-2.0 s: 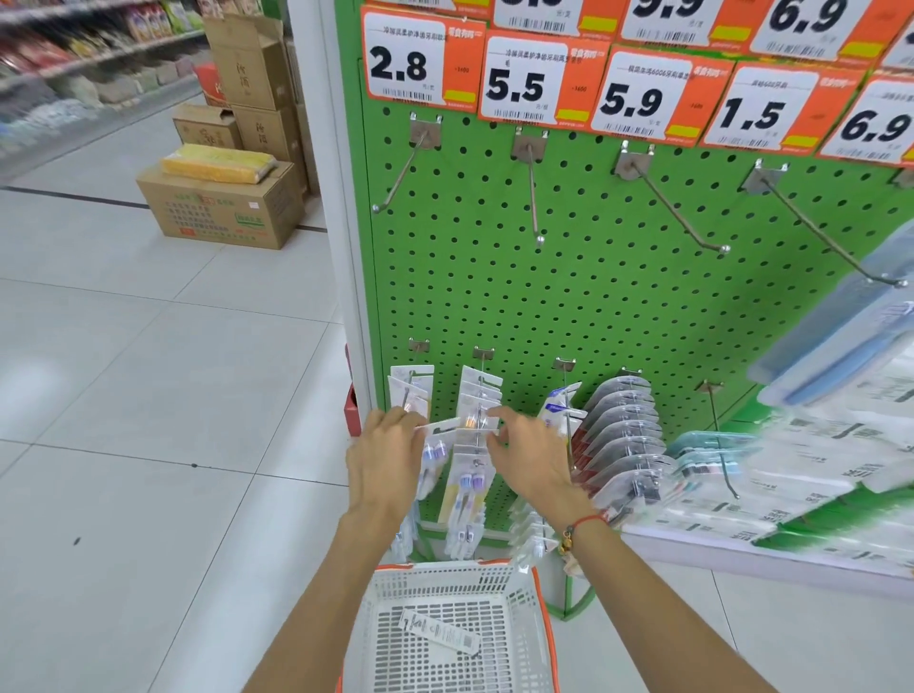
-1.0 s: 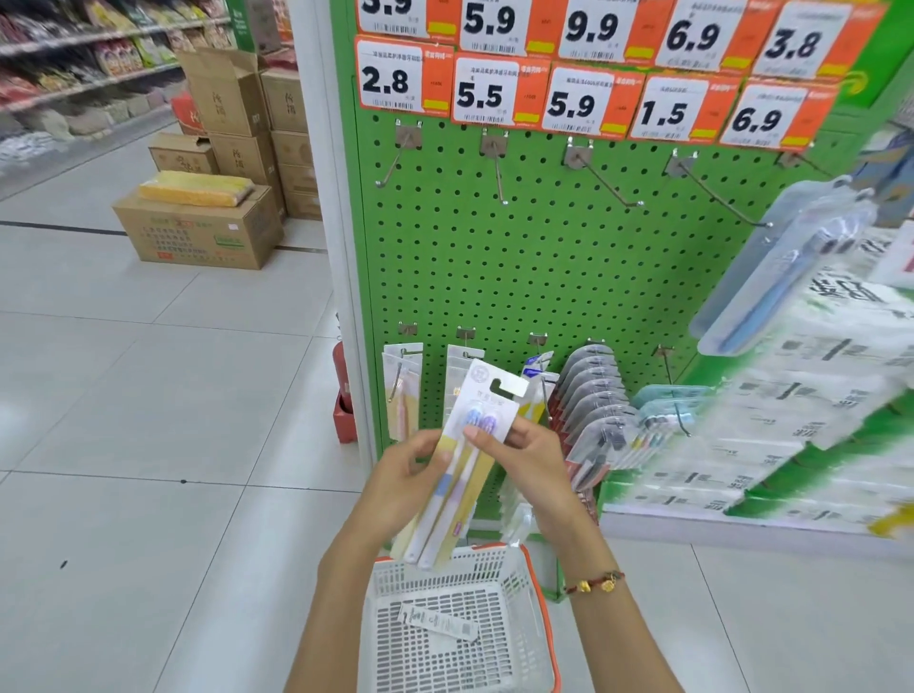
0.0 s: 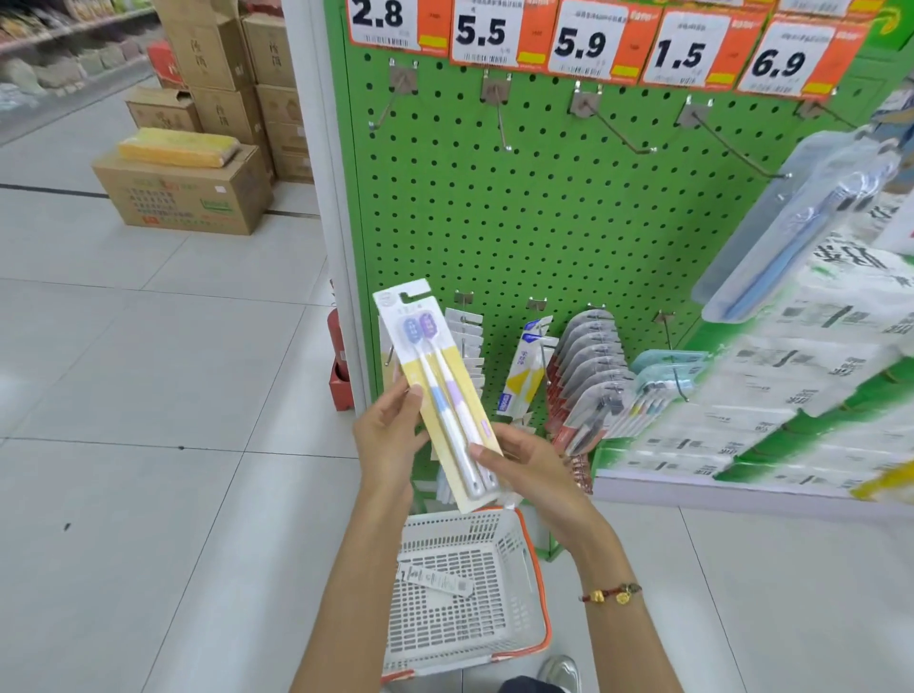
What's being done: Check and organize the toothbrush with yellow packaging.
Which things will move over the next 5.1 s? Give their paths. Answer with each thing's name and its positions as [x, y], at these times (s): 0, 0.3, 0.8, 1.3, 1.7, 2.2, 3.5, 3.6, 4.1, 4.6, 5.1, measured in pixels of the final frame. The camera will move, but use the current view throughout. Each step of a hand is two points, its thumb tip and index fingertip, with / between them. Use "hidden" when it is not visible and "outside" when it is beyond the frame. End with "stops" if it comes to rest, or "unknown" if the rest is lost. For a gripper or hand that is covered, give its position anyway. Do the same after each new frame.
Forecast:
yellow twin toothbrush pack, blue and purple heads: [440, 396] [428, 380] [417, 357] [389, 368] [458, 403] [466, 413] [418, 363] [424, 362] [446, 385] [416, 354] [416, 358]
left hand: [419, 391]/[417, 375] [407, 380]/[403, 360] [425, 367]/[425, 337] [379, 378]/[387, 348] [439, 408]/[457, 378] [446, 410]/[453, 376] [427, 384]/[413, 371] [433, 381]/[425, 369] [384, 313]/[381, 308] [413, 290]/[411, 285] [417, 318]/[424, 314]
right hand: [470, 446]/[461, 424] [456, 449]/[450, 426] [445, 421]/[441, 387] [400, 437]/[403, 397] [471, 332]/[477, 325] [503, 331]/[503, 335] [429, 434]/[441, 381] [438, 435]/[441, 386] [486, 427]/[464, 419] [496, 377]/[489, 361] [460, 393]/[456, 351]

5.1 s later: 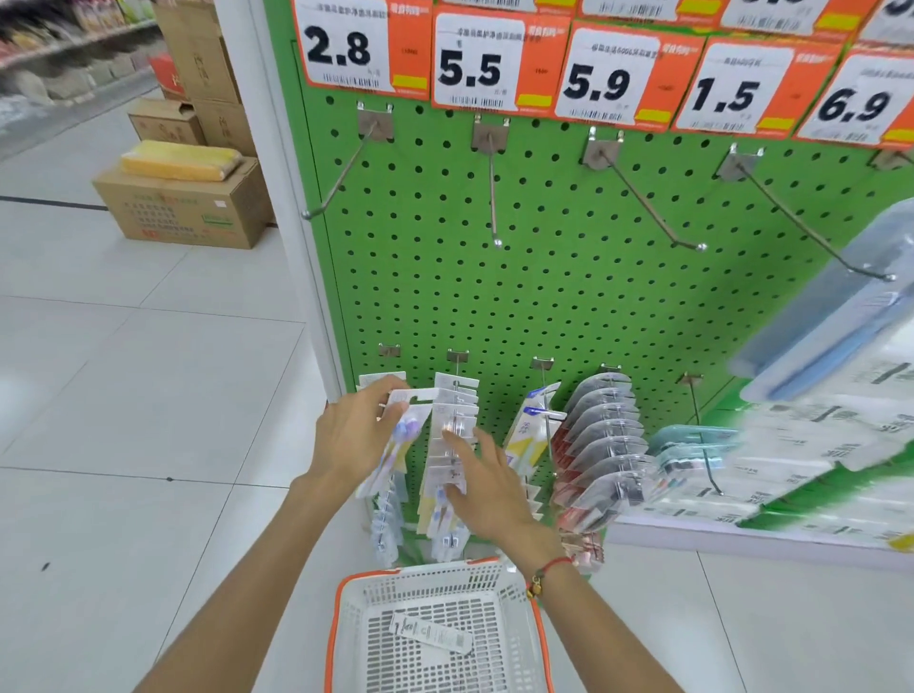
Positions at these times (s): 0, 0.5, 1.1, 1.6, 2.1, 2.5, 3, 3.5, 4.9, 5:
yellow twin toothbrush pack, blue and purple heads: [396, 443] [439, 440] hidden hidden hidden hidden hidden hidden hidden hidden
yellow twin toothbrush pack, orange and grey heads: hidden hidden hidden [447, 412] [409, 444] [398, 471] [386, 511] [434, 541] [401, 496] [402, 497]
left hand: [397, 395]/[406, 388] [441, 409]/[451, 404] [434, 390]/[448, 389] [452, 386]/[454, 384] [402, 399]/[402, 414] [379, 421]/[388, 428] [372, 418]/[376, 392] [410, 521]/[422, 519] [369, 497]/[369, 472] [370, 494]/[370, 472]
right hand: [449, 480]/[445, 426] [451, 474]/[442, 425] [453, 462]/[447, 415] [440, 452]/[455, 410] [444, 451]/[455, 409] [432, 469]/[444, 417] [384, 492]/[392, 460] [454, 462]/[461, 458] [420, 545]/[427, 515] [420, 549]/[428, 522]

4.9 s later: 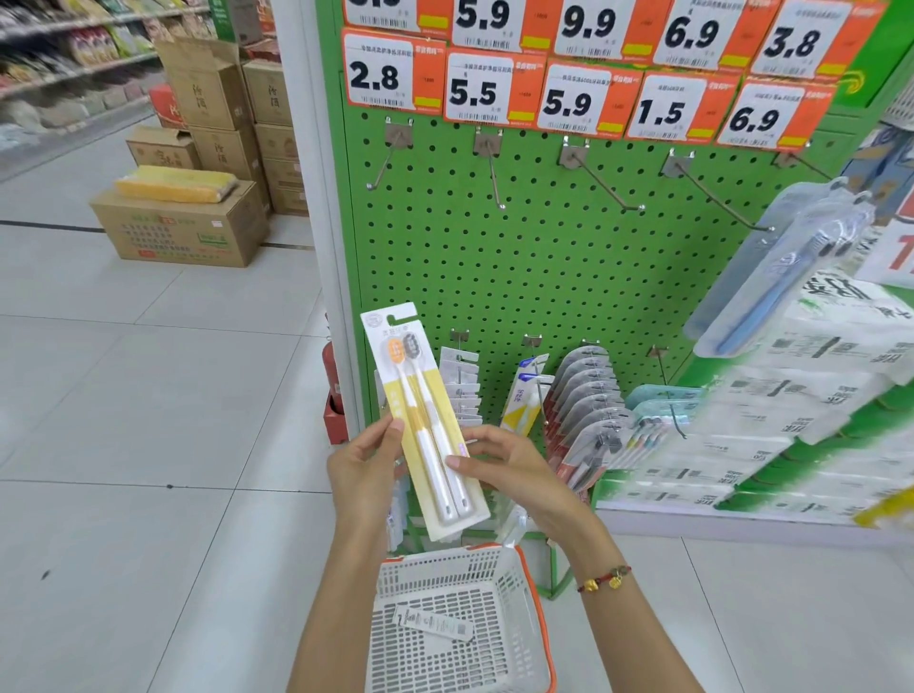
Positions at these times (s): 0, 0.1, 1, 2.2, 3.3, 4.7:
yellow twin toothbrush pack, orange and grey heads: [426, 423] [427, 424] [413, 419] [478, 489] [421, 437] [423, 406]
left hand: [401, 423]/[398, 408] [401, 421]/[400, 406] [421, 422]/[425, 405] [460, 468]/[486, 454] [419, 438]/[425, 417] [423, 339]/[425, 336]
right hand: [444, 456]/[447, 439] [443, 460]/[448, 444] [434, 481]/[432, 462] [483, 393]/[482, 390] [410, 503]/[420, 456] [482, 418]/[471, 400]

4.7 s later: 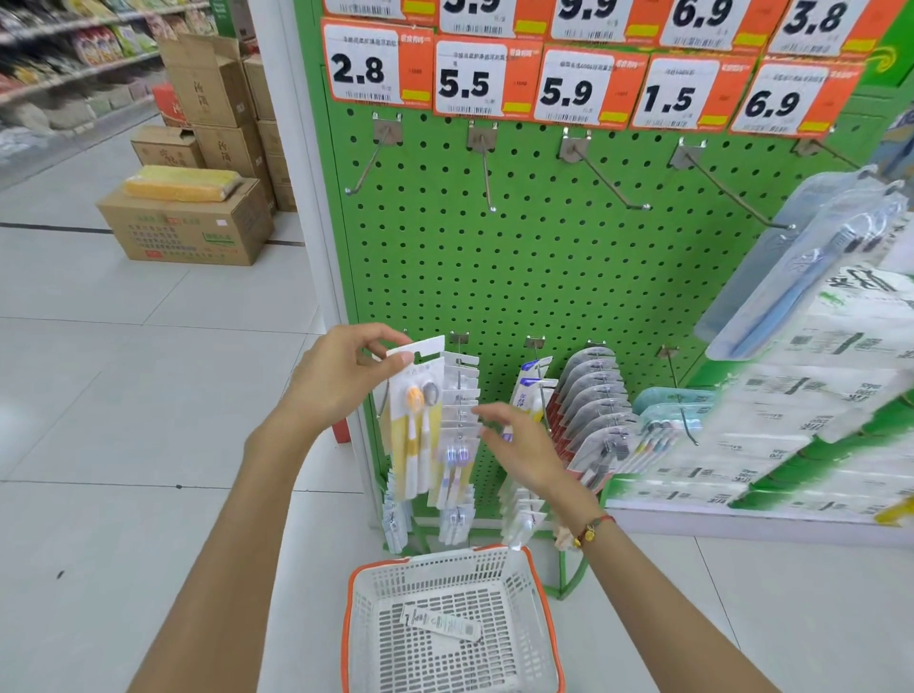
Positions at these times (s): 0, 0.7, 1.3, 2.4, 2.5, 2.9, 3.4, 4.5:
yellow twin toothbrush pack, orange and grey heads: [414, 421] [409, 407] [436, 402] hidden hidden hidden hidden hidden
yellow twin toothbrush pack, blue and purple heads: hidden hidden hidden hidden [454, 373] [428, 396] [419, 429] [466, 495]
left hand: [413, 350]/[415, 347] [411, 358]/[412, 356] [445, 366]/[444, 361] [452, 352]/[443, 363] [446, 356]/[442, 363] [403, 374]/[411, 383] [393, 391]/[402, 407] [448, 494]/[459, 488]
right hand: [480, 427]/[469, 408] [451, 417]/[451, 383] [451, 417]/[447, 385] [467, 396]/[462, 373] [466, 396]/[463, 372] [462, 403]/[464, 374] [461, 427]/[467, 394] [466, 456]/[453, 459]

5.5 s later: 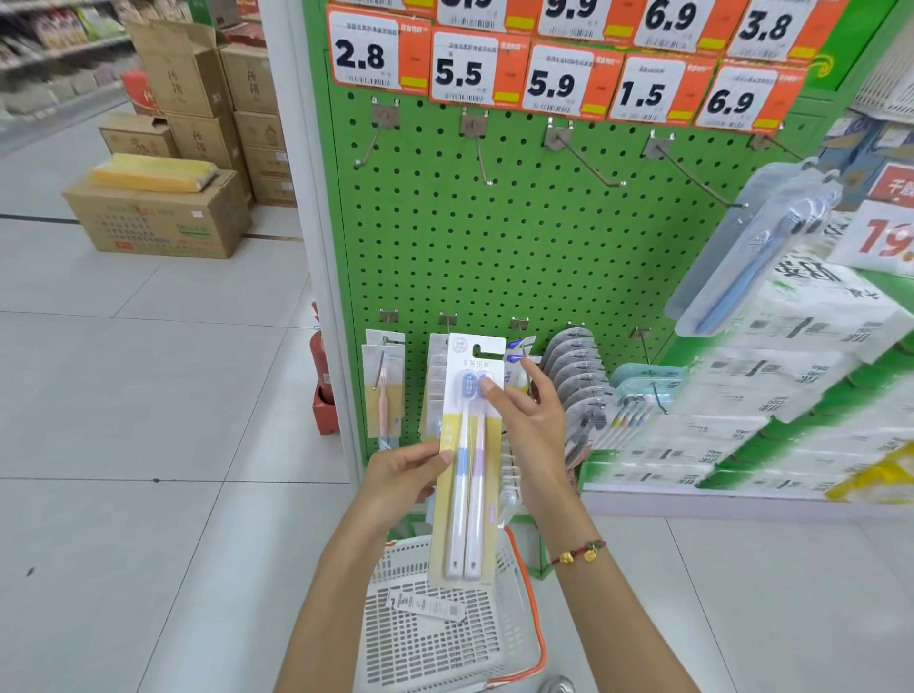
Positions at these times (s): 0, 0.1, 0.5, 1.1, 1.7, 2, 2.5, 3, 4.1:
yellow twin toothbrush pack, blue and purple heads: [468, 460] [470, 462] [439, 432] [410, 431] [396, 410] [405, 436] [466, 463] [469, 472] [370, 406]
left hand: [453, 454]/[455, 442] [454, 454]/[454, 442] [420, 430]/[423, 415] [394, 426]/[396, 414] [405, 417]/[410, 402] [391, 431]/[410, 414] [451, 452]/[475, 438] [454, 455]/[471, 439] [371, 412]/[363, 396]
right hand: [480, 381]/[517, 355] [482, 383]/[511, 357] [441, 426]/[458, 392] [429, 466]/[427, 432] [412, 467]/[404, 416] [420, 456]/[415, 427] [496, 365]/[491, 366] [497, 363]/[493, 361] [400, 462]/[408, 407]

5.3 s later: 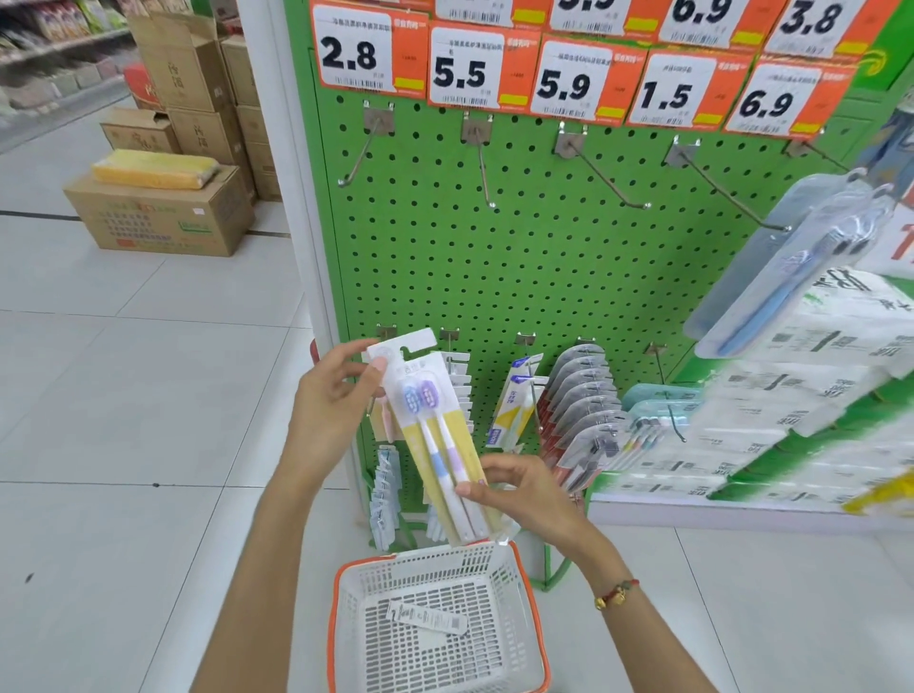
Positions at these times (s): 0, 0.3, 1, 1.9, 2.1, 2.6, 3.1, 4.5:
yellow twin toothbrush pack, blue and purple heads: [436, 440] [420, 408] [408, 372] [412, 388] [416, 385] [442, 378] [448, 378] hidden
left hand: [382, 358]/[386, 343] [385, 331]/[391, 328] [397, 336]/[402, 334] [409, 344]/[411, 346] [417, 339]/[419, 342] [445, 350]/[446, 347] [415, 349]/[437, 347] [391, 380]/[395, 398]
right hand: [458, 485]/[452, 472] [443, 444]/[446, 415] [461, 391]/[449, 368] [466, 380]/[443, 375] [469, 378]/[445, 378] [463, 377]/[446, 373] [472, 368]/[458, 358] [458, 405]/[467, 373]

